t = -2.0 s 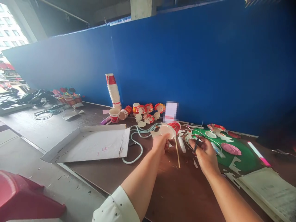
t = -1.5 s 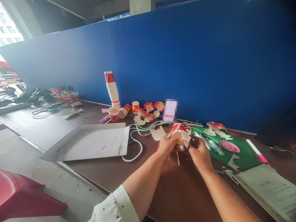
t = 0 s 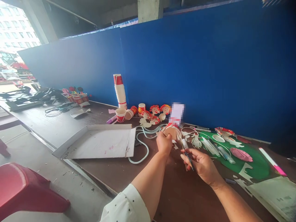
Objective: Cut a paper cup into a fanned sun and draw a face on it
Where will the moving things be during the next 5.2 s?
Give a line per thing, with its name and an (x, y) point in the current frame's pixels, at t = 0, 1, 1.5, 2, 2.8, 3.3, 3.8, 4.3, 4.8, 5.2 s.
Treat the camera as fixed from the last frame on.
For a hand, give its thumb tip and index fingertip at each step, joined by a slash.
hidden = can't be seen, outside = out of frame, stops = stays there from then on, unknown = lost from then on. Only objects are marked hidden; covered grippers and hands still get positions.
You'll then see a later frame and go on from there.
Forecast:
red and white paper cup cut into strips: (173, 132) (174, 132) (177, 132) (181, 130) (189, 140) (189, 142) (186, 144) (191, 149) (193, 148) (190, 148)
black scissors: (189, 160) (201, 148) (199, 153) hidden hidden hidden hidden hidden hidden hidden
left hand: (170, 134)/(168, 132) (173, 137)/(170, 134) (174, 136)/(171, 134) (176, 137)/(175, 137) (196, 154)/(196, 152) (176, 131)/(180, 139) (175, 130)/(189, 137) (183, 136)/(190, 139) (186, 141)/(190, 143) (184, 138)/(192, 141)
right hand: (182, 157)/(181, 152) (202, 151)/(205, 147) (202, 156)/(200, 155) (183, 150)/(182, 140) unknown

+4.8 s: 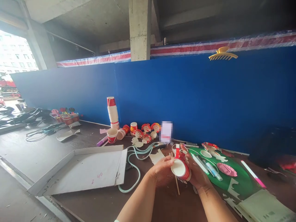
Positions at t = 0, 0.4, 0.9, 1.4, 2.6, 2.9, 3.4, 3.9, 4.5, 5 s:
red and white paper cup cut into strips: (181, 168) (179, 168) (174, 167) (172, 165) (169, 178) (170, 183) (171, 181) (171, 176) (175, 177) (178, 178)
left hand: (173, 161)/(178, 163) (172, 158)/(180, 161) (170, 158)/(175, 163) (168, 155)/(172, 158) (165, 167)/(168, 170) (163, 169)/(165, 177) (164, 168)/(164, 172) (163, 163)/(163, 168) (172, 161)/(169, 170) (167, 157)/(165, 161)
right hand: (185, 159)/(183, 145) (184, 157)/(183, 145) (180, 157)/(178, 147) (178, 157)/(173, 154) (173, 162)/(168, 158) (175, 169)/(169, 167) (178, 171)/(174, 167) (179, 169)/(175, 169) (182, 168)/(174, 167) (185, 165)/(178, 164)

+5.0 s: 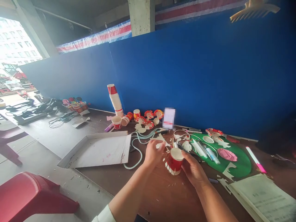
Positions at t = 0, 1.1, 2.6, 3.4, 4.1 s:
red and white paper cup cut into strips: (175, 161) (169, 159) (167, 158) (165, 162) (166, 168)
left hand: (165, 144)/(164, 146) (162, 159)/(163, 155) (158, 157)/(159, 157) (158, 159)/(157, 156) (158, 161)/(153, 159)
right hand: (182, 151)/(176, 150) (178, 152)/(172, 152) (173, 153)/(169, 153) (170, 157)/(167, 160) (169, 157)/(166, 162)

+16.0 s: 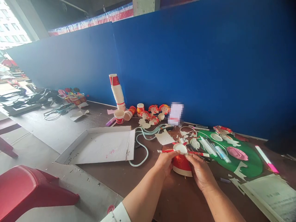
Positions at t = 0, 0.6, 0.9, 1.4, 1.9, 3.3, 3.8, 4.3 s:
red and white paper cup cut into strips: (182, 158) (182, 160) (183, 160) (183, 160) (183, 160) (176, 168) (176, 177) (176, 175)
left hand: (181, 151)/(180, 149) (183, 152)/(181, 149) (183, 152)/(181, 149) (185, 154)/(182, 150) (183, 155)/(181, 152) (174, 165)/(170, 164) (171, 176)/(162, 161) (167, 176)/(152, 156)
right hand: (185, 153)/(182, 150) (182, 154)/(179, 150) (183, 154)/(180, 148) (185, 154)/(181, 148) (184, 155)/(181, 149) (176, 164)/(178, 173) (180, 181)/(183, 190) (179, 182)/(172, 167)

